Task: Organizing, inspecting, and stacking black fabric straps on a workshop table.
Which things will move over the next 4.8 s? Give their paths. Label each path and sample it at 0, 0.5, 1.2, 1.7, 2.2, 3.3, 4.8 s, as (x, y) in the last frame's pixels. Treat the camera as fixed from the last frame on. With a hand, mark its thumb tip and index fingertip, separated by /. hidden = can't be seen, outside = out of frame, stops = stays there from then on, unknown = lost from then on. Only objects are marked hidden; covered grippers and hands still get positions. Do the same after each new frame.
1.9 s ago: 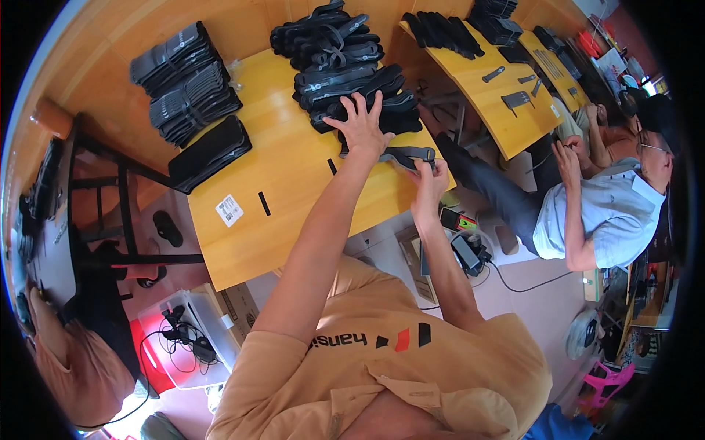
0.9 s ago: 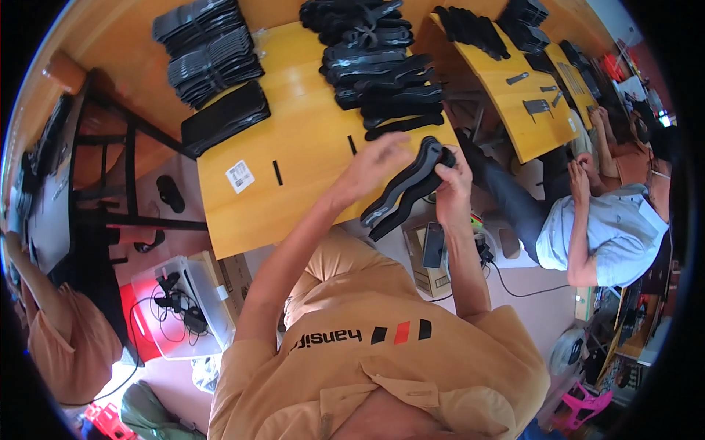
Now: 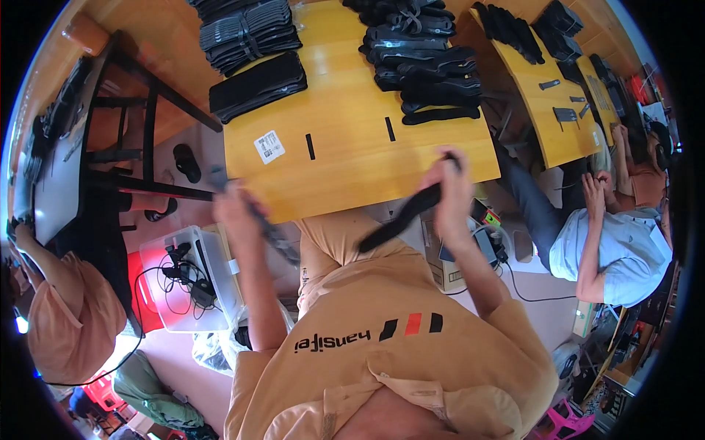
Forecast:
stack of grey-faced black straps with logo: (258, 218) (252, 227) (299, 218) (335, 235) (336, 232) (335, 236) (344, 230)
thin stack of wavy black straps: (408, 211) (453, 145) (447, 142) stops
left hand: (236, 182)/(245, 187) (210, 213)/(220, 208) (254, 215)/(266, 205) (323, 230)/(321, 221) (320, 225)/(321, 216) (316, 225)/(322, 227) (301, 224)/(314, 226)
right hand: (447, 161)/(439, 149) (480, 123)/(493, 119) (313, 239)/(306, 203) (327, 242)/(324, 220) (327, 240)/(321, 212) (327, 242)/(319, 219) (339, 233)/(335, 208)

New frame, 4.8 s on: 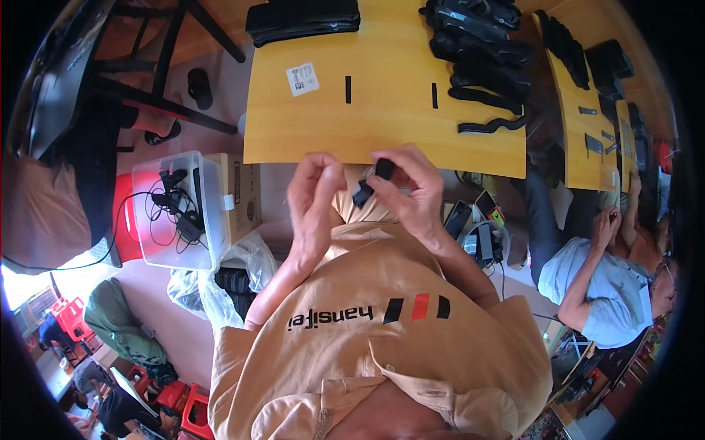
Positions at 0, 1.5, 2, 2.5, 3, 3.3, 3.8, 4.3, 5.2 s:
stack of grey-faced black straps with logo: (373, 183) (323, 146) (319, 141) (315, 142) (308, 139) (318, 138) (298, 155) (304, 138) (316, 134)
left hand: (331, 164)/(342, 171) (344, 162)/(358, 161) (338, 158)/(354, 154) (332, 159)/(349, 153) (330, 156)/(343, 149) (338, 159)/(349, 154) (325, 173)/(298, 167) (329, 179)/(325, 187) (319, 180)/(323, 181)
right hand: (367, 185)/(370, 156) (379, 176)/(368, 173) (369, 173)/(362, 173) (365, 175)/(357, 173) (366, 174)/(359, 169) (363, 173)/(359, 172) (349, 170)/(348, 165) (338, 176)/(337, 172) (331, 180)/(337, 174)

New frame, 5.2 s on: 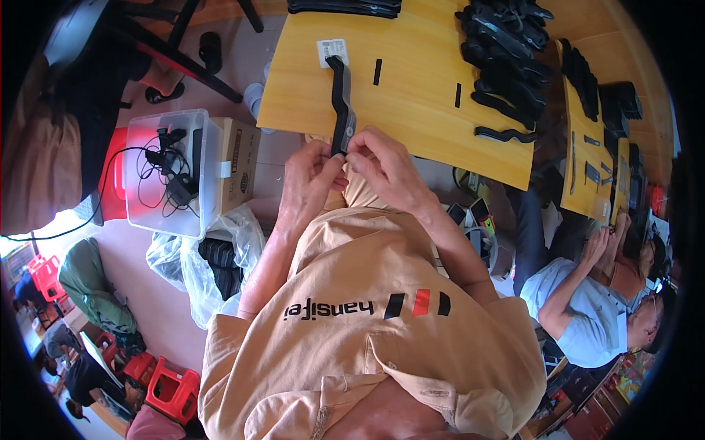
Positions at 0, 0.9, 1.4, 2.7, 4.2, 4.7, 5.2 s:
left hand: (336, 156)/(338, 158) (341, 167)/(337, 175) (345, 164)/(343, 172) (346, 163)/(340, 167) (335, 161)/(337, 163) (334, 159)/(338, 161) (345, 149)/(341, 156)
right hand: (351, 157)/(358, 152) (357, 163)/(363, 178) (366, 167)/(371, 168) (367, 164)/(369, 161) (348, 167)/(351, 162) (350, 161)/(356, 153) (355, 151)/(354, 152)

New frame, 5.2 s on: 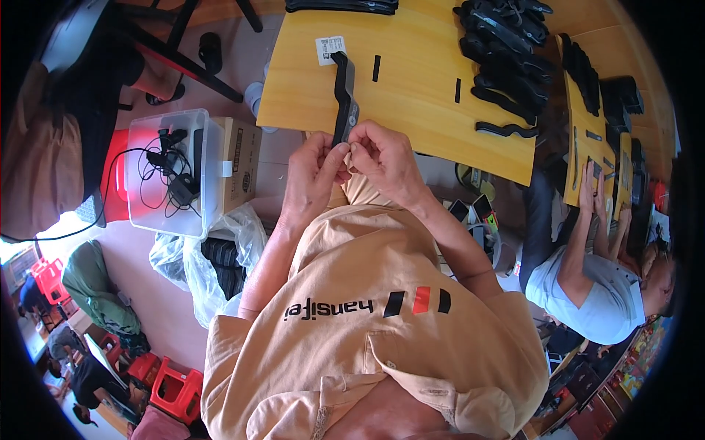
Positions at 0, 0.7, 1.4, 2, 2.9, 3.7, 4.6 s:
stack of grey-faced black straps with logo: (346, 103) (342, 103) (354, 106) (350, 102) (345, 125) (341, 110) (363, 133)
left hand: (345, 145)/(342, 152) (338, 147)/(337, 154) (347, 160)/(340, 162) (348, 159)/(341, 166) (351, 159)/(348, 164) (342, 132)/(356, 140) (355, 164)/(367, 185)
right hand: (355, 147)/(355, 147) (353, 152)/(358, 146) (364, 163)/(375, 165) (361, 162)/(368, 159) (386, 141)/(382, 160) (357, 164)/(364, 161) (374, 180)/(387, 202)

